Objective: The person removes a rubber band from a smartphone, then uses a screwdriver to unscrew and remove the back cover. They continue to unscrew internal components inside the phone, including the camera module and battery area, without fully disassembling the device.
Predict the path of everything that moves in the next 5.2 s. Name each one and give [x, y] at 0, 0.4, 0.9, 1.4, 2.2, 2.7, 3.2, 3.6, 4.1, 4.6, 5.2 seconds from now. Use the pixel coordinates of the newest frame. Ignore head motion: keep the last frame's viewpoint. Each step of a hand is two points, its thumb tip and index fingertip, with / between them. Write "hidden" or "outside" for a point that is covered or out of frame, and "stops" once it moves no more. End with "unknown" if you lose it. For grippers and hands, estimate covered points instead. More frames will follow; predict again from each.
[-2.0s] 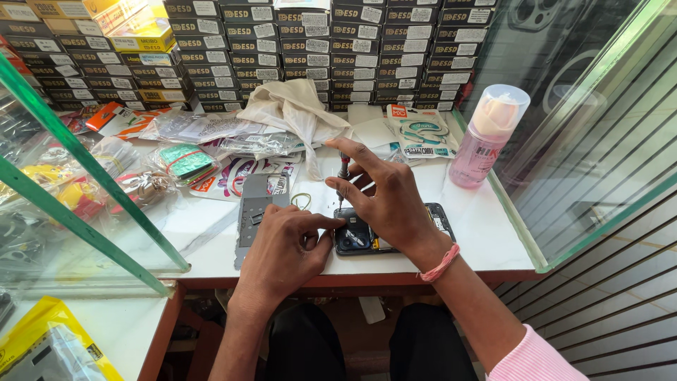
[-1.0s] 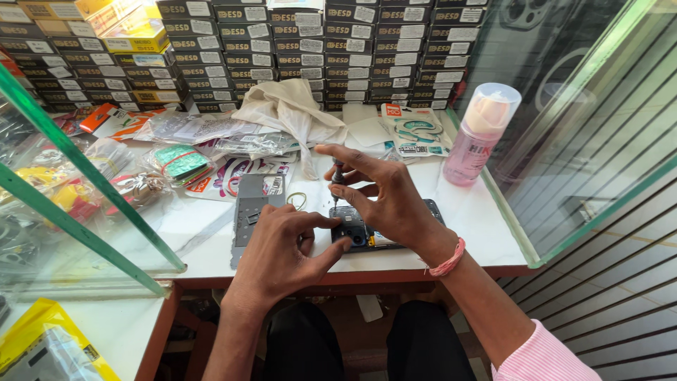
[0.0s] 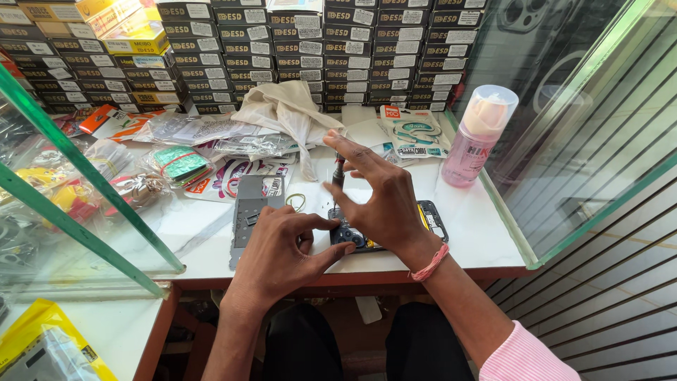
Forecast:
right hand: [331, 186]/[327, 133] [350, 185]/[325, 133] [333, 181]/[326, 135] [329, 186]/[326, 137] [349, 186]/[330, 137] [331, 188]/[333, 140] [347, 190]/[334, 139] [343, 187]/[335, 141] [348, 190]/[335, 136] [345, 191]/[336, 134] [335, 183]/[341, 134]

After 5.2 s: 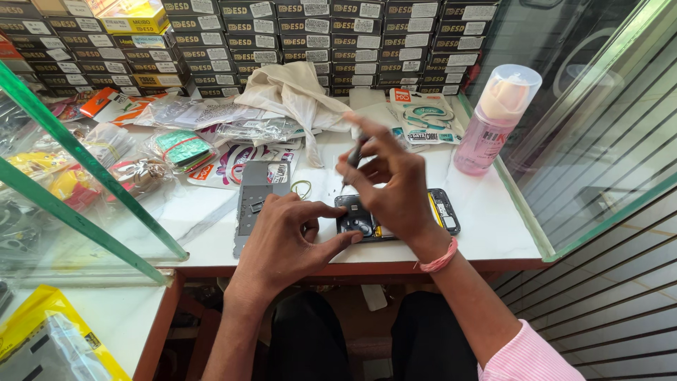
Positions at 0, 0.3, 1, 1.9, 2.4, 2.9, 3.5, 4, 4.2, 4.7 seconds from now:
precision screwdriver: [354, 157] [358, 156] [354, 159] [352, 160] [346, 172] [359, 153] [352, 161] [361, 152] [364, 152] [376, 145]
left hand: [354, 239]/[340, 216] [337, 212]/[328, 190] [338, 215]/[329, 196] [337, 216]/[328, 199] [335, 216]/[328, 200] [337, 215]/[328, 198] [338, 214]/[329, 196] [338, 214]/[329, 196] [333, 206]/[333, 193] [339, 201]/[330, 195]
right hand: [341, 169]/[349, 116] [344, 164]/[358, 111] [338, 169]/[349, 115] [336, 171]/[347, 118] [323, 184]/[332, 136] [339, 163]/[356, 109] [334, 174]/[345, 119] [341, 163]/[360, 110] [344, 160]/[365, 107] [356, 150]/[384, 102]

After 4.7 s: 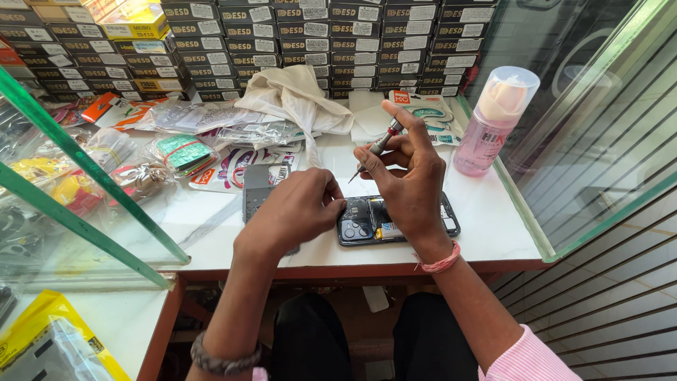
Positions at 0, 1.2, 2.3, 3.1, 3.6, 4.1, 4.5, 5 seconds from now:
precision screwdriver: [378, 147] [377, 147] [414, 131] [473, 179] [468, 185] [438, 184] [449, 187] [443, 186]
left hand: [340, 203]/[331, 198] [328, 180]/[319, 177] [357, 214]/[350, 194] [388, 250]/[391, 223] stops
right hand: [358, 153]/[385, 104] [355, 152]/[383, 101] [392, 144]/[428, 85] [453, 186]/[482, 141] [444, 193]/[473, 147] [410, 191]/[424, 151] [427, 197]/[440, 156] [424, 198]/[423, 156]

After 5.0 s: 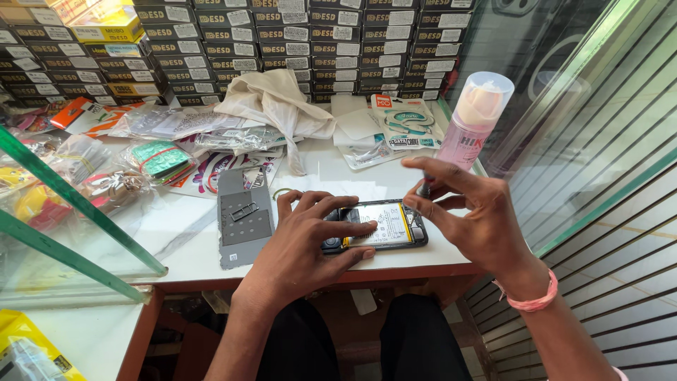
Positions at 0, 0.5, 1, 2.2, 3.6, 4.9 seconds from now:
right hand: [406, 203]/[403, 161] [426, 201]/[431, 147] [443, 205]/[424, 148] [417, 195]/[419, 148] [424, 196]/[429, 147] [425, 210]/[433, 150]

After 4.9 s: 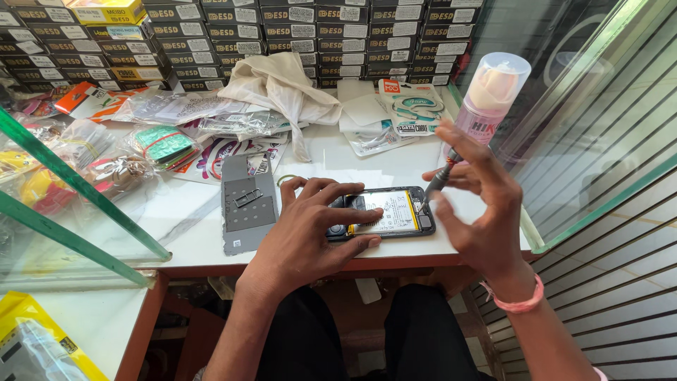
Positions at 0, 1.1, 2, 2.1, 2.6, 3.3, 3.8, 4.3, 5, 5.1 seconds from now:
precision screwdriver: [439, 181] [459, 174] [467, 171] [467, 171] [469, 174] [466, 178] [444, 179] [445, 178] [444, 175] [450, 176]
left hand: [376, 245]/[379, 217] [405, 211]/[406, 202] [317, 176]/[321, 164] [319, 177]/[324, 161] [400, 241]/[395, 212] stops
right hand: [433, 195]/[444, 133] [438, 178]/[474, 125] [443, 173]/[486, 126] [444, 172]/[487, 126] [446, 179]/[482, 129] [437, 182]/[479, 132] [419, 185]/[433, 143] [422, 186]/[429, 141] [421, 188]/[434, 137] [428, 180]/[442, 134]

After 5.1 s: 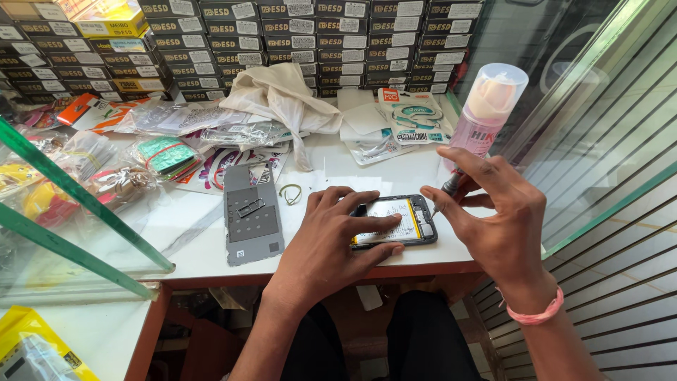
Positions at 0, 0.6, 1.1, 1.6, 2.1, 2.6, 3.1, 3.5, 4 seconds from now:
right hand: [427, 191]/[441, 146] [434, 200]/[434, 142] [422, 194]/[441, 146] [427, 188]/[439, 143] [447, 201]/[446, 148] [437, 189]/[456, 134] [437, 192]/[455, 137] [474, 198]/[457, 140] [438, 192]/[446, 138]

